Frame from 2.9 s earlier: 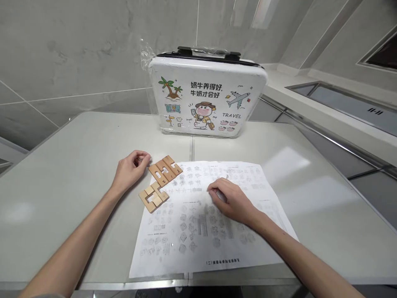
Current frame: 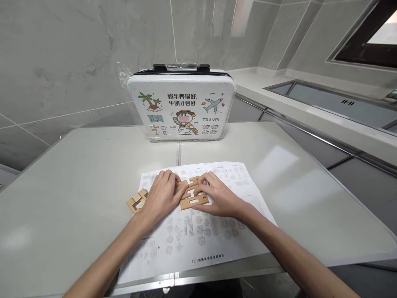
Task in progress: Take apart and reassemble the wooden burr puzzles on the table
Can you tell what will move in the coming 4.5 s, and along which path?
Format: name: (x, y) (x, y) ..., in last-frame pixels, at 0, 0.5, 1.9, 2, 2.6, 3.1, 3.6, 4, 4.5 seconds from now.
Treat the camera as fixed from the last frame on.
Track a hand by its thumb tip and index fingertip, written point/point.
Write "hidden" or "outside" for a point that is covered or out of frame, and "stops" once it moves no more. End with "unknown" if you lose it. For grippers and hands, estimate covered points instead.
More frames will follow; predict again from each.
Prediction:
flat wooden puzzle piece with closed slot: (194, 201) (196, 202) (202, 176) (202, 177) (201, 177) (200, 177) (194, 185) (191, 183) (183, 178)
left hand: (187, 184)/(179, 187) (182, 177)/(180, 185) (187, 186)/(189, 193) (187, 186)/(189, 193) (187, 187)/(188, 193) (187, 186)/(188, 191) (188, 186)/(190, 190) (186, 185)/(187, 189) (176, 179)/(180, 183)
right hand: (195, 207)/(195, 197) (195, 207)/(199, 201) (203, 187)/(195, 168) (203, 187)/(194, 169) (203, 188)/(194, 170) (203, 189)/(193, 169) (198, 195)/(187, 178) (199, 193)/(193, 185) (197, 196)/(197, 191)

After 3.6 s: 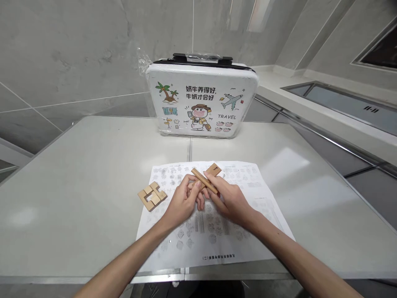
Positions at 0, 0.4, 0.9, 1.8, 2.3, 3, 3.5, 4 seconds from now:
flat wooden puzzle piece with closed slot: (205, 180) (203, 178) (194, 172) (199, 176) (206, 178) (209, 174) (225, 162) (246, 158)
flat wooden puzzle piece with C-shaped notch: (207, 176) (204, 175) (197, 170) (197, 178) (206, 178) (208, 174) (225, 162) (246, 159)
flat wooden puzzle piece with C-shaped notch: (208, 187) (207, 188) (207, 188) (212, 172) (208, 181) (207, 176) (226, 161) (246, 158)
left hand: (203, 181)/(204, 185) (201, 179)/(200, 183) (191, 173)/(193, 177) (194, 183)/(195, 181) (199, 186)/(200, 186) (197, 187)/(200, 185) (202, 187)/(200, 184) (201, 189)/(201, 187)
right hand: (211, 190)/(202, 172) (213, 189)/(207, 180) (209, 192)/(209, 187) (217, 180)/(212, 162) (211, 187)/(210, 168) (213, 179)/(215, 162) (233, 162)/(230, 157) (249, 159)/(253, 163)

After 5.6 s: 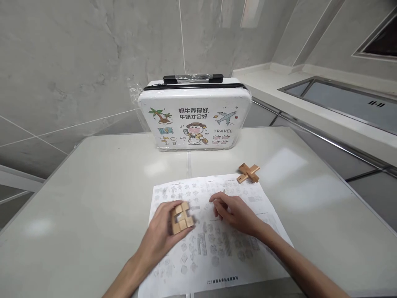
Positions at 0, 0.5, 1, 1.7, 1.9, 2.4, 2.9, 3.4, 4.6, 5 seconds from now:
pale notched wooden block: (176, 221) (201, 220) (198, 214) (198, 217) (197, 215) (195, 209) (197, 214) (200, 225) (200, 225) (202, 229)
pale notched wooden block: (182, 219) (207, 220) (204, 221) (204, 221) (204, 221) (205, 223) (209, 225) (205, 229) (199, 223) (202, 229)
pale notched wooden block: (187, 215) (214, 220) (219, 213) (198, 211) (198, 209) (195, 203) (197, 209) (201, 219) (201, 218) (198, 226)
left hand: (189, 226)/(181, 203) (213, 243)/(210, 204) (203, 232)/(202, 200) (200, 237)/(201, 203) (200, 233)/(200, 201) (200, 225)/(197, 197) (201, 234)/(200, 200) (203, 248)/(206, 212) stops
right hand: (216, 205)/(210, 206) (219, 232)/(216, 224) (223, 226)/(219, 216) (210, 217)/(203, 208) (209, 214)/(204, 206) (206, 235)/(206, 223) (209, 230)/(211, 225) (204, 230)/(213, 219) (206, 222)/(204, 218) (207, 220)/(210, 241)

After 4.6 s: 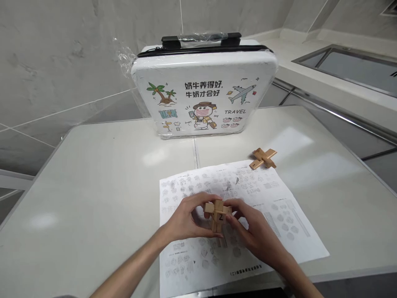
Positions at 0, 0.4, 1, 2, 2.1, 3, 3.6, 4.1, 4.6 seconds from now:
pale notched wooden block: (218, 217) (221, 221) (268, 180) (271, 178) (271, 179) stops
pale notched wooden block: (218, 215) (222, 221) (268, 182) (271, 180) (270, 181) (266, 181) stops
pale notched wooden block: (218, 209) (216, 218) (268, 179) (272, 178) (272, 179) (268, 178) stops
left hand: (224, 241)/(223, 201) (225, 243)/(224, 203) (213, 204)/(217, 195) (213, 203)/(216, 198) (213, 203)/(215, 199) (211, 203)/(214, 201) (182, 179)/(179, 187) (175, 173)/(173, 182) (173, 172)/(172, 181)
right hand: (225, 213)/(221, 208) (227, 212)/(231, 233) (273, 184)/(275, 191) (275, 181)/(281, 187) (273, 181)/(281, 187) (272, 213)/(276, 211) (262, 221)/(261, 225) stops

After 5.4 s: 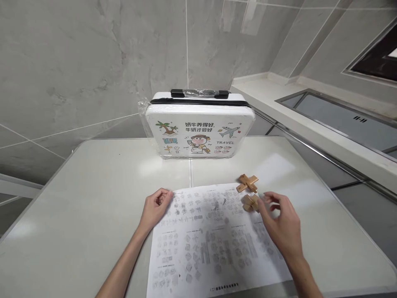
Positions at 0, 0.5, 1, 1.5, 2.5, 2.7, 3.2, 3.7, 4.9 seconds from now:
flat wooden puzzle piece with closed slot: (247, 182) (247, 182) (219, 189) (193, 205) (194, 209) (196, 208) (195, 218) (196, 212) (195, 211)
flat wooden puzzle piece with C-shaped notch: (247, 183) (247, 183) (219, 189) (192, 206) (193, 210) (192, 209) (194, 215) (193, 211) (193, 210)
flat wooden puzzle piece with C-shaped notch: (247, 184) (247, 183) (219, 192) (193, 210) (193, 213) (192, 212) (195, 213) (197, 216) (169, 204)
left hand: (172, 192)/(171, 200) (172, 193)/(170, 201) (184, 205)/(182, 198) (198, 229)/(193, 193) (198, 232)/(192, 195) (200, 235)/(194, 195) (204, 239)/(198, 197) (201, 241)/(193, 192) (171, 216)/(166, 188)
right hand: (260, 200)/(264, 197) (251, 187)/(253, 188) (230, 191)/(229, 190) (202, 207)/(199, 206) (202, 211)/(198, 210) (199, 213)/(199, 212) (202, 210)/(210, 223) stops

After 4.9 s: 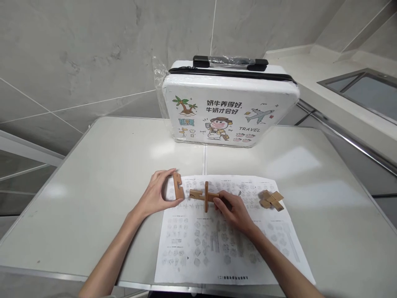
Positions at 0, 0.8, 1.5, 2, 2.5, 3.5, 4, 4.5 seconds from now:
flat wooden puzzle piece with closed slot: (207, 197) (208, 199) (214, 220) (206, 226) (210, 208) (195, 189) (193, 188) (189, 188)
flat wooden puzzle piece with C-shaped notch: (204, 196) (205, 199) (205, 212) (193, 216) (165, 203) (187, 189) (185, 187) (181, 187)
left hand: (180, 198)/(177, 170) (196, 198)/(198, 204) (199, 206)/(196, 220) (183, 209)/(182, 226) (158, 193)/(151, 211) (196, 182)/(180, 188) (182, 174)/(186, 171) (161, 174)/(167, 169)
right hand: (215, 198)/(219, 209) (217, 200)/(218, 210) (220, 225)/(215, 209) (209, 221)/(208, 215) (209, 201)/(205, 199) (196, 184)/(196, 181) (195, 184)/(194, 181) (243, 204)/(240, 199)

